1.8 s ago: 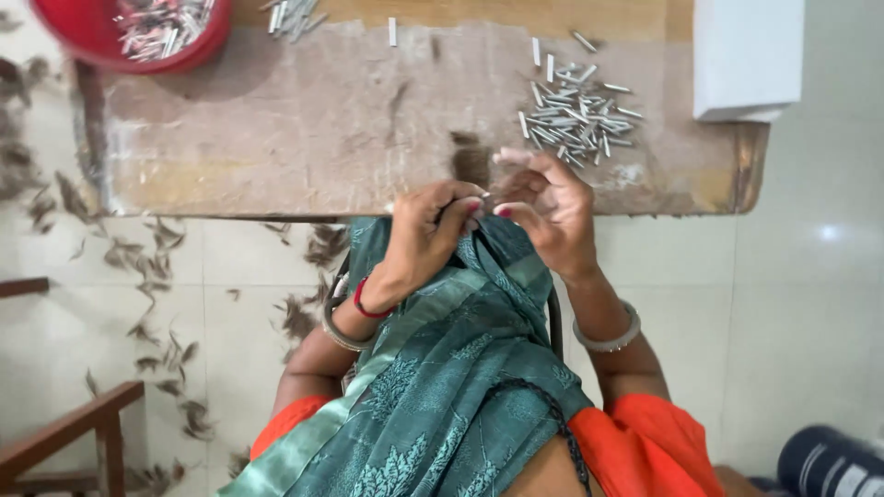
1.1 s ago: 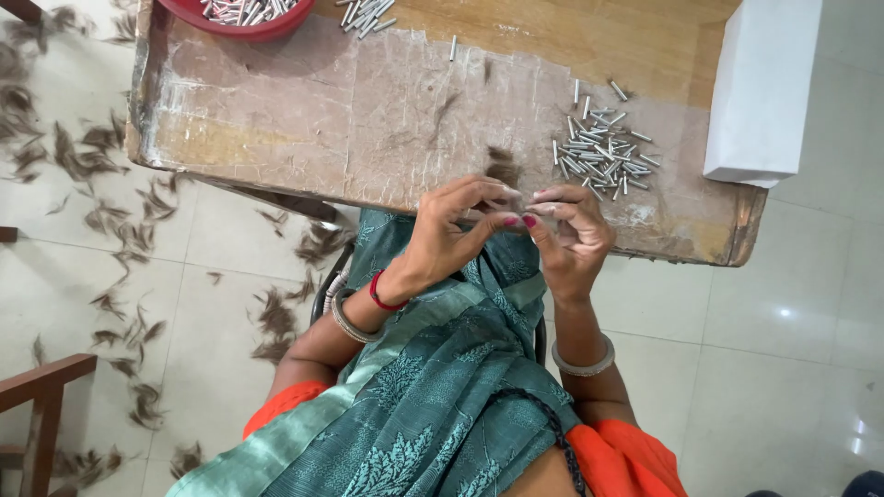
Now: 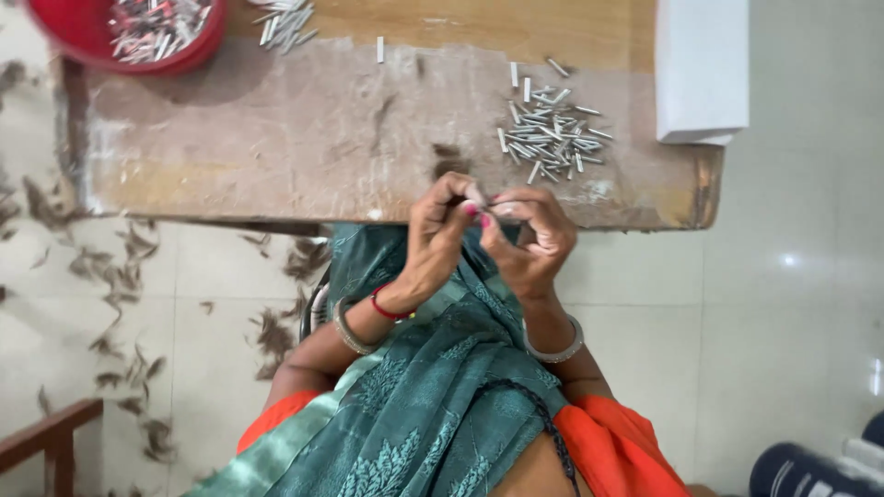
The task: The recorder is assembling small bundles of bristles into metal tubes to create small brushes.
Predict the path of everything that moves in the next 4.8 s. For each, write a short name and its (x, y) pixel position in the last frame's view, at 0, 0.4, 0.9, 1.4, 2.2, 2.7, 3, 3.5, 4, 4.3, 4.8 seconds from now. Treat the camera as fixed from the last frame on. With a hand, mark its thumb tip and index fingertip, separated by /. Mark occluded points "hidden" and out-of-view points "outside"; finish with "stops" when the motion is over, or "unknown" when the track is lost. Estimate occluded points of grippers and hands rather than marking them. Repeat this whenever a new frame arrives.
stack of brown bristles: (449, 162) (449, 162) (449, 162) (449, 162) (449, 162) (449, 162) (449, 162) (458, 175) (467, 189) (473, 187) (482, 179)
small silver metal tube: (485, 208) (489, 208) (495, 207) (501, 206) (485, 217) (489, 218) (489, 240) hidden hidden hidden hidden
left hand: (474, 204)/(476, 204) (430, 123)/(423, 119) (395, 142)/(426, 132) (483, 218)/(483, 205) (464, 219)/(467, 212) (470, 221)/(470, 216) (472, 241)/(477, 240) (446, 139)/(467, 120) (407, 193)/(435, 135) (411, 194)/(436, 133) (360, 209)/(378, 140)
right hand: (485, 218)/(497, 209) (494, 218)/(508, 213) (514, 211)/(522, 205) (508, 205)/(515, 202) (496, 212)/(505, 204) (499, 210)/(504, 212) (489, 234)/(495, 231) (509, 199)/(506, 138) (533, 193)/(503, 142) (531, 195)/(500, 140) (508, 232)/(502, 236)

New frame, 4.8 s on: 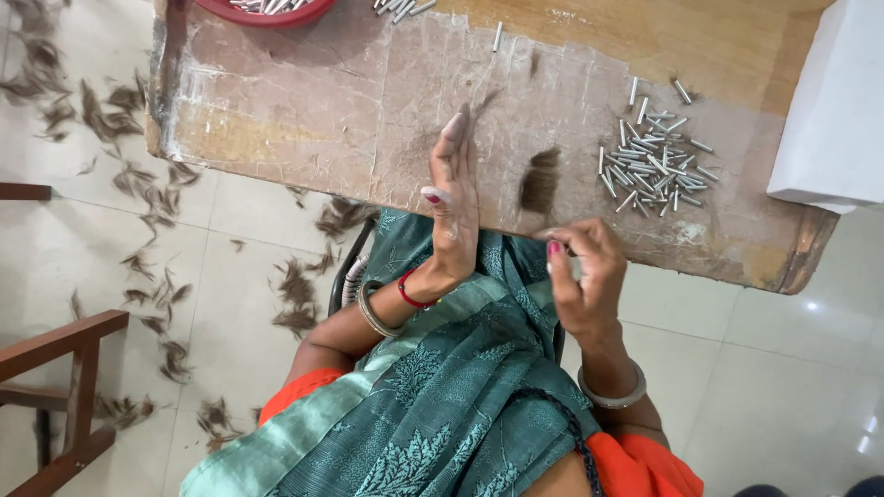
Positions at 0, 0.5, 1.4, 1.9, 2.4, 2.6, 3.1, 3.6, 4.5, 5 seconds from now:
left hand: (426, 195)/(454, 118) (428, 191)/(462, 121) (510, 217)/(514, 195) (503, 219)/(504, 202) (516, 254)/(530, 233) (518, 246)/(527, 234) (487, 210)/(487, 204) (439, 223)/(444, 217) (508, 111)/(512, 116) (440, 7)/(440, 22)
right hand: (564, 243)/(555, 245) (534, 214)/(549, 203) (520, 208)/(528, 201) (532, 212)/(549, 204) (535, 241)/(529, 231) (533, 241)/(537, 241) (514, 210)/(516, 199) (534, 209)/(550, 199) (592, 189)/(590, 199) (601, 200)/(597, 199)

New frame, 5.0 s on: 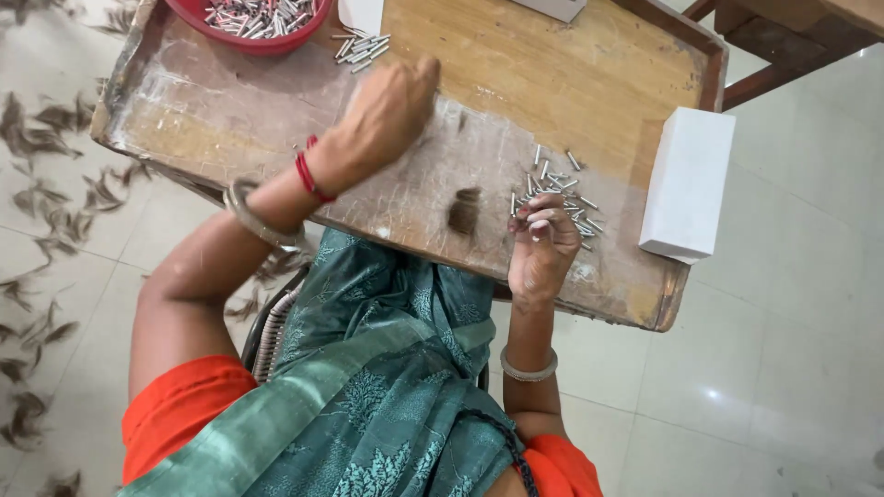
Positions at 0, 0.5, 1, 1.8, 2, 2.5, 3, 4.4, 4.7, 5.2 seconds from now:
small silver metal tube: hidden hidden hidden hidden hidden (514, 234) (508, 236) (489, 229) hidden hidden
left hand: (421, 81)/(419, 92) (495, 260)/(512, 239) (486, 209)/(491, 206) (494, 220)/(500, 227) (497, 220)/(507, 222) (493, 231)/(502, 223) (493, 235)/(500, 227) (479, 227)/(478, 225) (476, 226)/(469, 218) (477, 230)/(468, 220)
right hand: (537, 224)/(532, 227) (515, 244)/(520, 231) (505, 236)/(522, 213) (499, 224)/(502, 224) (513, 217)/(514, 219) (521, 241)/(529, 243) (519, 242)/(521, 236) (494, 229)/(496, 224) (499, 241)/(508, 210) (516, 243)/(500, 225)

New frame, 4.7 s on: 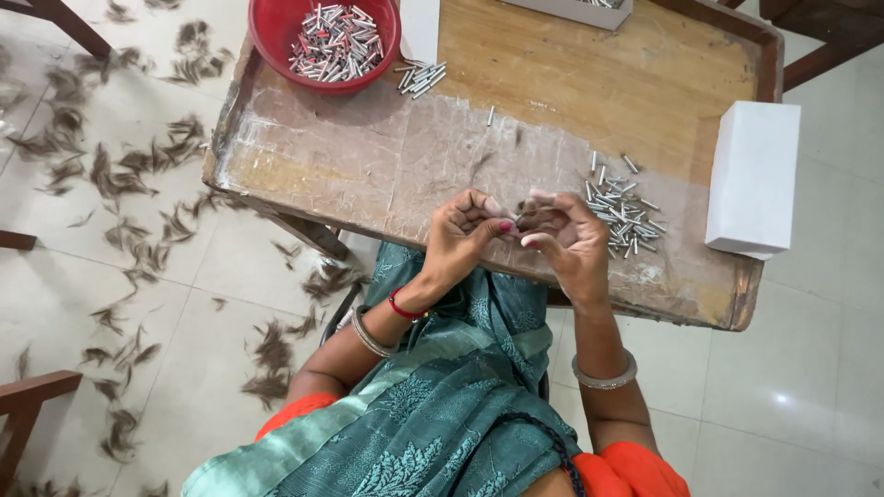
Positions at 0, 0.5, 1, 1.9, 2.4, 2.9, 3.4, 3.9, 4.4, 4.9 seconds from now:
small silver metal tube: hidden hidden hidden (525, 231) (517, 241) (520, 240) (530, 253) (527, 250) stops
left hand: (504, 221)/(498, 213) (505, 224)/(494, 215) (509, 226)/(496, 217) (513, 232)/(513, 206) (414, 194)/(411, 193) (356, 224)/(359, 220) (519, 256)/(524, 244) (511, 252)/(517, 244) stops
right hand: (525, 234)/(533, 202) (541, 234)/(521, 216) (540, 230)/(524, 223) (530, 226)/(545, 186) (521, 236)/(534, 197) (526, 236)/(557, 203) (540, 252)/(575, 226) (543, 249)/(541, 248) (532, 263)/(605, 217) (538, 272)/(577, 232)

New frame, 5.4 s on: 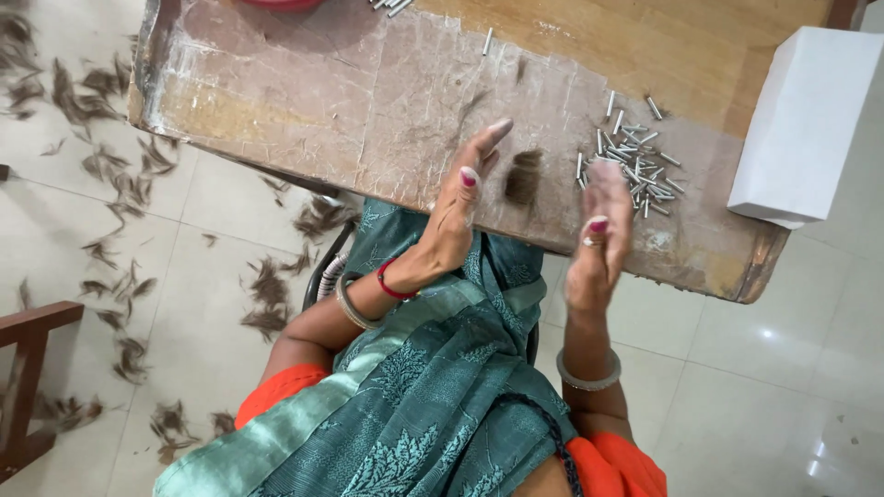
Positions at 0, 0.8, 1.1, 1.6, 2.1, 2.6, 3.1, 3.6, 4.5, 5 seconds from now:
left hand: (475, 179)/(504, 128) (445, 187)/(476, 121) (452, 178)/(482, 118) (523, 182)/(526, 144) (512, 210)/(517, 193) (521, 230)/(539, 189) (528, 234)/(538, 224) (520, 188)/(527, 180) (535, 196)/(545, 191) outside
right hand: (598, 219)/(625, 162) (556, 225)/(584, 200) (533, 206)/(549, 197) (534, 201)/(542, 194) (524, 206)/(533, 199) (542, 221)/(543, 216) (539, 235)/(539, 228) (538, 198)/(543, 185) (555, 199)/(557, 205) (600, 227)/(596, 225)

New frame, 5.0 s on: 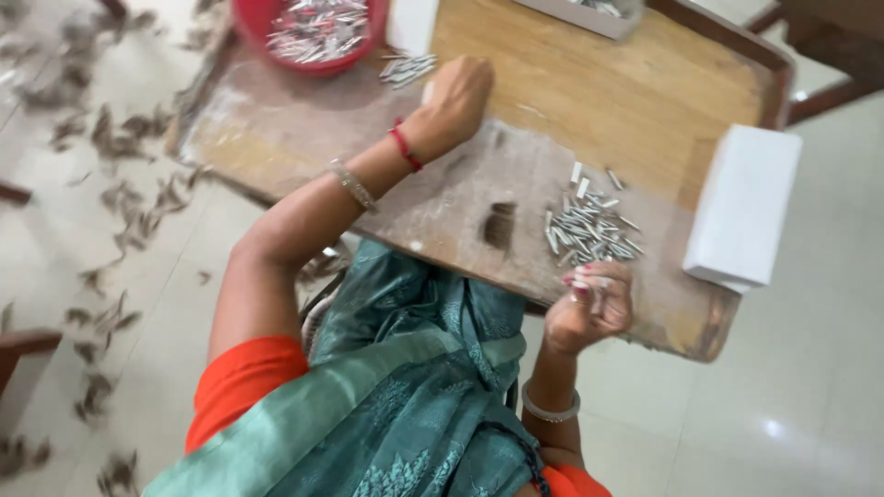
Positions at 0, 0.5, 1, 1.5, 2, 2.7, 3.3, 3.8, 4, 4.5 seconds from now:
left hand: (477, 90)/(481, 87) (502, 263)/(521, 264) (512, 284)/(518, 283) (518, 254)/(524, 253) (521, 255)/(526, 259) (511, 264)/(520, 254) (510, 267)/(518, 256) (504, 264)/(508, 254) (497, 257)/(503, 250) (502, 255)/(507, 247)
right hand: (582, 279)/(579, 279) (530, 286)/(527, 290) (515, 287)/(510, 284) (541, 277)/(536, 262) (529, 254)/(530, 260) (547, 270)/(550, 266) (538, 271)/(543, 271) (535, 264)/(538, 268) (527, 255)/(529, 260) (536, 262)/(538, 260)

